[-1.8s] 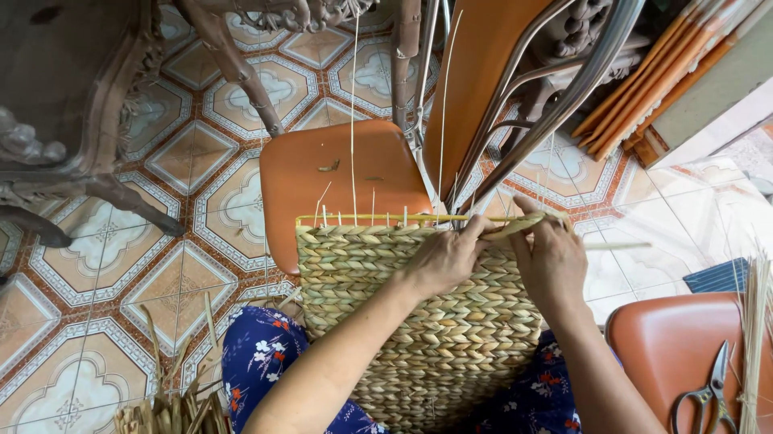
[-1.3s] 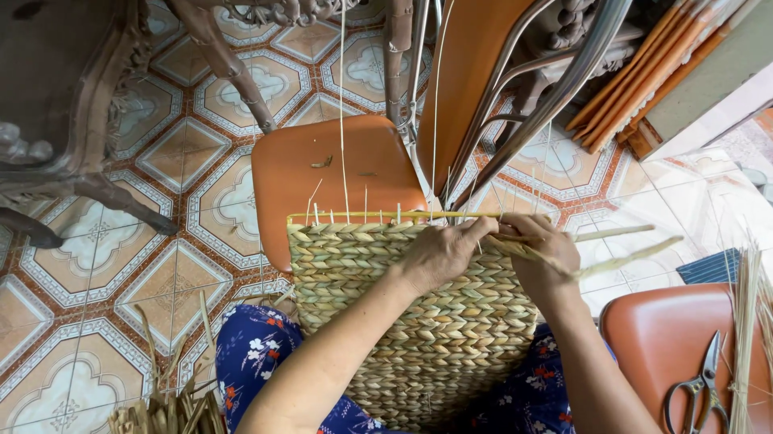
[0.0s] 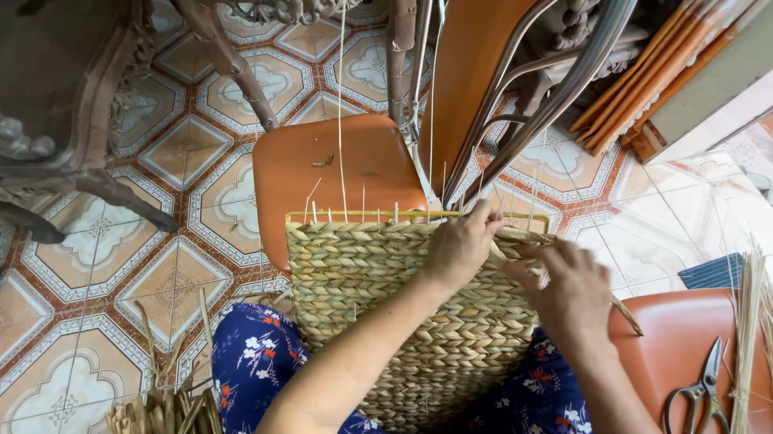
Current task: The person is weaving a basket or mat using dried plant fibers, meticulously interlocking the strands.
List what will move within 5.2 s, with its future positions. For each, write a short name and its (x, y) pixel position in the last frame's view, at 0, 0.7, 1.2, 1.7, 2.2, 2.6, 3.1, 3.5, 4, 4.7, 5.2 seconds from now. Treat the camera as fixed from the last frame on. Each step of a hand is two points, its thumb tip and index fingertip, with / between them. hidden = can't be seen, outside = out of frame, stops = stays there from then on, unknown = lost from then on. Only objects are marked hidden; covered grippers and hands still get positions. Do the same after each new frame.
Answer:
tan fiber strand with brown tip: (568, 277) (595, 224) (545, 233) (578, 235) (593, 238) (660, 261) (571, 273) (547, 287) (544, 302) (547, 268) (566, 240)
greenish twisted fiber strand: (519, 237) (543, 260) (562, 277) (560, 264) (531, 247) (678, 284) (603, 148) (669, 270) (555, 235) (574, 249) (563, 281)
left hand: (504, 220)/(498, 213) (498, 224)/(500, 213) (521, 234)/(529, 225) (514, 236)/(500, 224) (500, 219)/(500, 203) (518, 221)/(511, 230) (515, 223)/(517, 217) (530, 221)/(523, 225) (544, 227)/(546, 226) (532, 211)/(524, 207) (543, 260)/(543, 247)
right hand: (517, 263)/(530, 253) (526, 226)/(522, 211) (554, 237)/(565, 227) (561, 243)/(573, 234) (536, 255)/(538, 238) (554, 237)/(553, 226) (551, 209)/(553, 201) (590, 236)/(567, 230) (566, 241)/(576, 234) (570, 292)/(572, 281) (587, 251)/(588, 242)

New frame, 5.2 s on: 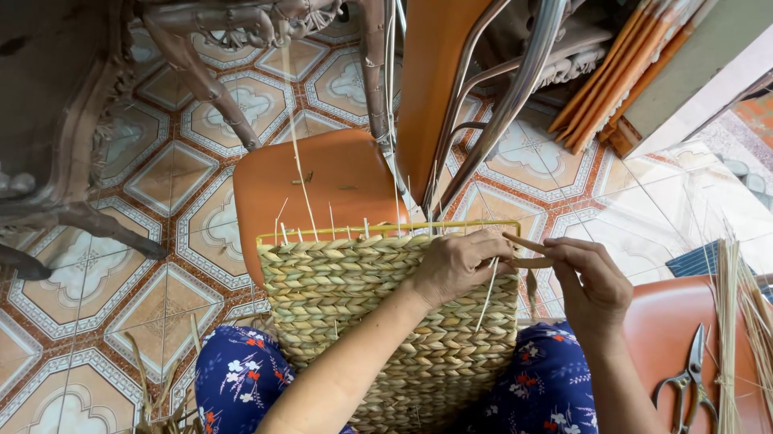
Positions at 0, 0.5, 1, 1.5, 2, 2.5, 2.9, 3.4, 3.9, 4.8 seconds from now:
tan fiber strand with brown tip: (531, 247) (512, 234) (544, 213) (529, 229) (517, 225) (576, 228) (588, 195) (560, 186) (547, 181) (560, 165)
greenish twisted fiber strand: (531, 287) (516, 285) (529, 273) (528, 278) (616, 260) hidden hidden hidden hidden hidden
left hand: (512, 268)/(510, 255) (508, 259)/(500, 249) (494, 232)/(486, 219) (517, 228)/(518, 221) (513, 235)/(513, 228) (504, 226)/(509, 221) (503, 238)/(504, 231) (502, 221)/(500, 219) (506, 199)/(503, 160) (521, 233)/(514, 221)
right hand: (551, 256)/(551, 248) (500, 239)/(488, 232) (572, 208)/(566, 212) (548, 241)/(545, 231) (522, 222)/(519, 212) (526, 223)/(511, 216) (531, 229)/(512, 214) (513, 227)/(503, 208) (505, 220)/(501, 201) (512, 215)/(510, 203)

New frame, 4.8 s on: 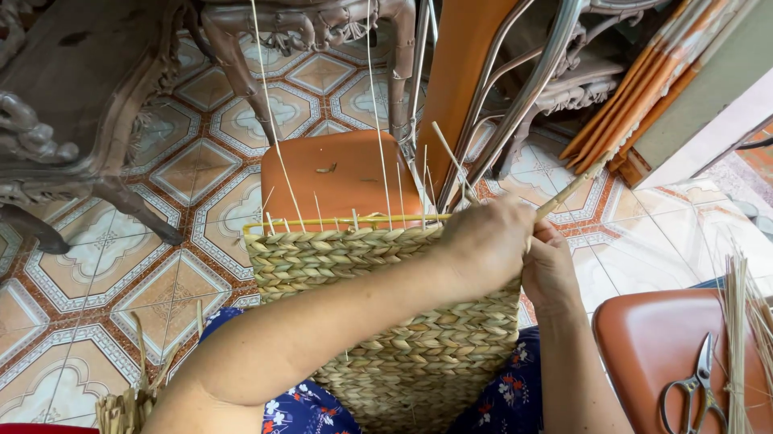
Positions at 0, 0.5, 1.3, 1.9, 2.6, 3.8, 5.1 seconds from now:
tan fiber strand with brown tip: (570, 190) (577, 198) (455, 318) (467, 310) hidden (477, 266) (464, 251)
left hand: (524, 253)/(518, 241) (516, 286)/(516, 265) (505, 245)/(505, 219) (493, 248)/(500, 228) (464, 266)/(488, 241) (461, 245)/(448, 235) (463, 241)/(456, 225)
right hand: (519, 236)/(518, 224) (530, 241)/(528, 224) (534, 242)/(533, 233) (518, 238)/(516, 229) (540, 237)/(538, 224) (501, 240)/(501, 235) (483, 234)/(480, 223)

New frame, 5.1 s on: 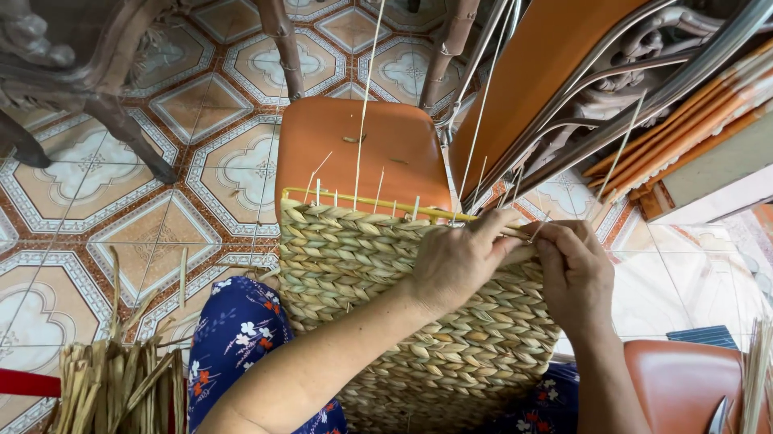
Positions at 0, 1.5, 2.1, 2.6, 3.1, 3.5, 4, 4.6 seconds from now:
woven fiber panel on yellow wire frame: (411, 319) hidden hidden (432, 311) (413, 325) (416, 325) (410, 323) (417, 326)
tan fiber strand with brown tip: (517, 256) hidden hidden (488, 288) (467, 313) (480, 311) hidden hidden
long pale fiber strand: hidden hidden (130, 330) (67, 325) (329, 263) (343, 256) (351, 262) (324, 268)
left hand: (521, 245)/(515, 227) (189, 349)/(180, 332) (105, 263)/(119, 259) outside (534, 255)/(535, 243) (531, 257)/(527, 243) (505, 302)/(515, 246) (510, 250)/(491, 231)

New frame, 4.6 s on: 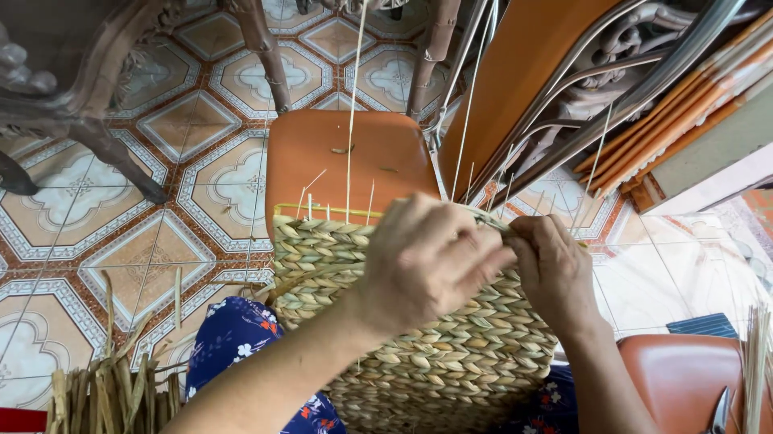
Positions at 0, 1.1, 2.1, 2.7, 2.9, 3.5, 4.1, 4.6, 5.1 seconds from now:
woven fiber panel on yellow wire frame: (420, 325) (418, 329) (424, 329) (421, 334) (422, 336) (424, 330) (424, 332) (424, 329) (434, 334)
tan fiber strand with brown tip: hidden (468, 266) hidden hidden hidden hidden (447, 323) (456, 296) hidden
long pale fiber strand: (326, 272) (325, 291) (332, 266) (343, 265) (353, 252) (379, 253) (392, 291) (317, 274) (312, 285)
left hand: (509, 246)/(490, 229) (452, 234)/(442, 231) (468, 246)/(472, 227) (479, 285)/(474, 277) (459, 260)/(466, 240) (465, 252)/(474, 242) (485, 266)/(492, 253) (451, 247)/(438, 227) (456, 250)/(454, 247)
right hand: (517, 235)/(521, 228) (496, 247)/(503, 239) (490, 265)/(494, 240) (493, 237)/(498, 229) (496, 236)/(502, 228) (503, 234)/(507, 226) (511, 235)/(510, 231) (500, 234)/(507, 228) (489, 260)/(491, 245)

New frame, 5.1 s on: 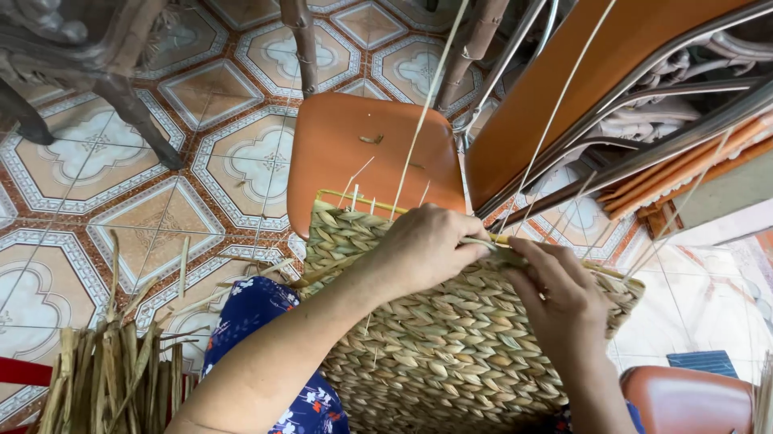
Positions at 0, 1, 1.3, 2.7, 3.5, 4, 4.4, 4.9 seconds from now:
long pale fiber strand: (332, 269) (337, 290) (337, 279) hidden (420, 332) (378, 369) (387, 361) (396, 366)
left hand: (484, 249)/(481, 245) (470, 240)/(457, 219) (456, 239)/(440, 230) (191, 331)/(183, 335) unknown
right hand: (517, 263)/(521, 248) (500, 248)/(502, 239) (508, 240)/(518, 236) unknown

